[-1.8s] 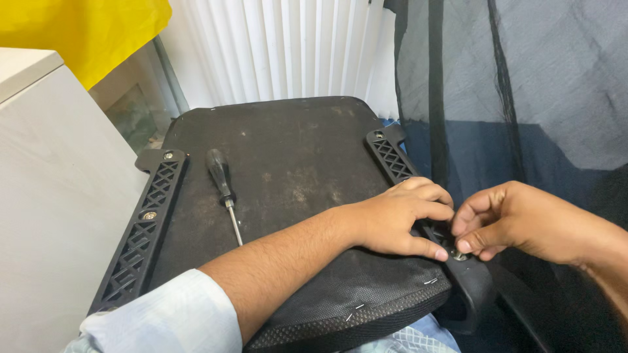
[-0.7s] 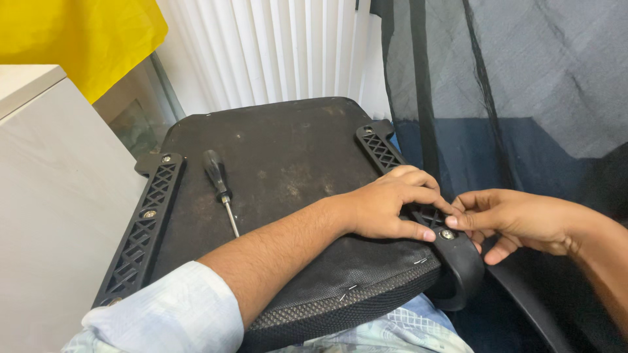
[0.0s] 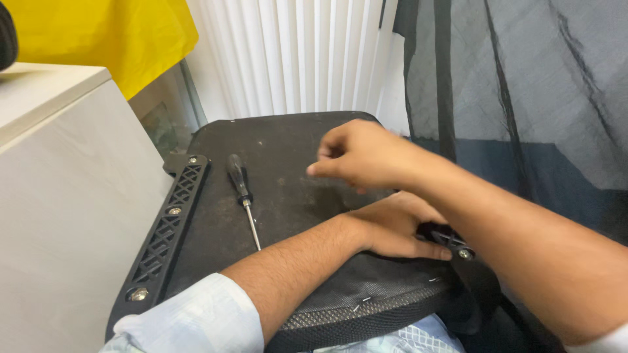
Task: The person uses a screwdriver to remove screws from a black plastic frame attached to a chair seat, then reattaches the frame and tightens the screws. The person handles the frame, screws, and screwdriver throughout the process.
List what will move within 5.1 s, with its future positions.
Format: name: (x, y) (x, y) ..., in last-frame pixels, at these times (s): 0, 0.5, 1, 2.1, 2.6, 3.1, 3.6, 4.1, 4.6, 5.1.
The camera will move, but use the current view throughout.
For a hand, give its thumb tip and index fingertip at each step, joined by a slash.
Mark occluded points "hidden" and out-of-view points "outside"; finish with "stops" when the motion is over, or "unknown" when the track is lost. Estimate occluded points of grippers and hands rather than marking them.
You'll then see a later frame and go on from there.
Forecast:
black-handled screwdriver: (244, 197) (245, 203) (355, 117) (491, 157) (491, 160) (492, 170) (504, 170) (501, 172) (495, 170) (506, 172)
left hand: (448, 260)/(466, 236) (446, 251)/(457, 229) (447, 259)/(465, 234) (447, 254)/(464, 229) (448, 256)/(463, 229) (446, 272)/(461, 228) (451, 269)/(460, 227) (451, 269)/(456, 226) (450, 268)/(452, 224) (451, 270)/(459, 226)
right hand: (313, 174)/(333, 174) (238, 216)/(237, 195) (337, 88)/(337, 106) (497, 99)/(500, 97) (495, 104)/(502, 99) (488, 138)/(506, 64) (499, 134)/(537, 60) (526, 118)/(512, 67) (493, 118)/(492, 84) (508, 111)/(522, 88)

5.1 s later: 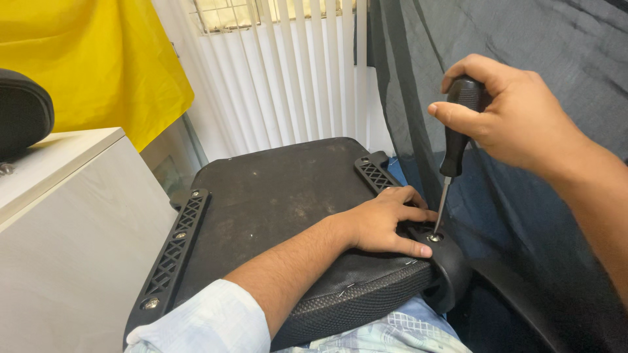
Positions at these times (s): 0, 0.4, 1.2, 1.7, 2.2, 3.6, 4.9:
right hand: (441, 112)/(452, 93) (437, 115)/(442, 90) (438, 110)/(442, 111) (433, 113)/(445, 93) (443, 106)/(424, 83) (430, 101)/(422, 83) (433, 105)/(415, 69)

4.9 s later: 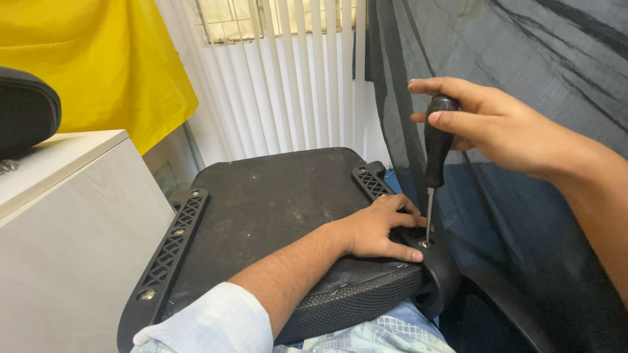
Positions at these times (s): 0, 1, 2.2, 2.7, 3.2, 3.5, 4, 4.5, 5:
right hand: (427, 116)/(410, 83) (427, 104)/(433, 96) (462, 107)/(451, 107) (450, 95)/(454, 96) (474, 82)/(455, 113) (464, 85)/(448, 106) (461, 91)/(442, 101) (446, 95)/(444, 118) (434, 89)/(418, 123)

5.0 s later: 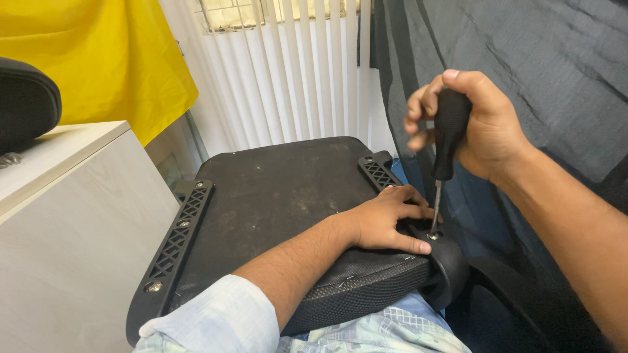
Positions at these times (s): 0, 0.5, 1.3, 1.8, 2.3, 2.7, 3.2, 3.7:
black-handled screwdriver: (444, 164) (458, 164) (446, 163) (428, 164) (433, 166) (446, 165) (435, 159) (391, 188)
left hand: (427, 254)/(434, 217) (428, 256)/(438, 220) (427, 256)/(434, 220) (431, 256)/(436, 215) (430, 255)/(437, 219) (430, 257)/(438, 217) (430, 255)/(440, 218) (387, 203)/(386, 202)
right hand: (449, 72)/(432, 109) (476, 73)/(462, 105) (457, 67)/(453, 119) (437, 78)/(416, 126) (435, 71)/(422, 127) (468, 66)/(446, 114) (438, 75)/(416, 100) (365, 149)/(381, 138)

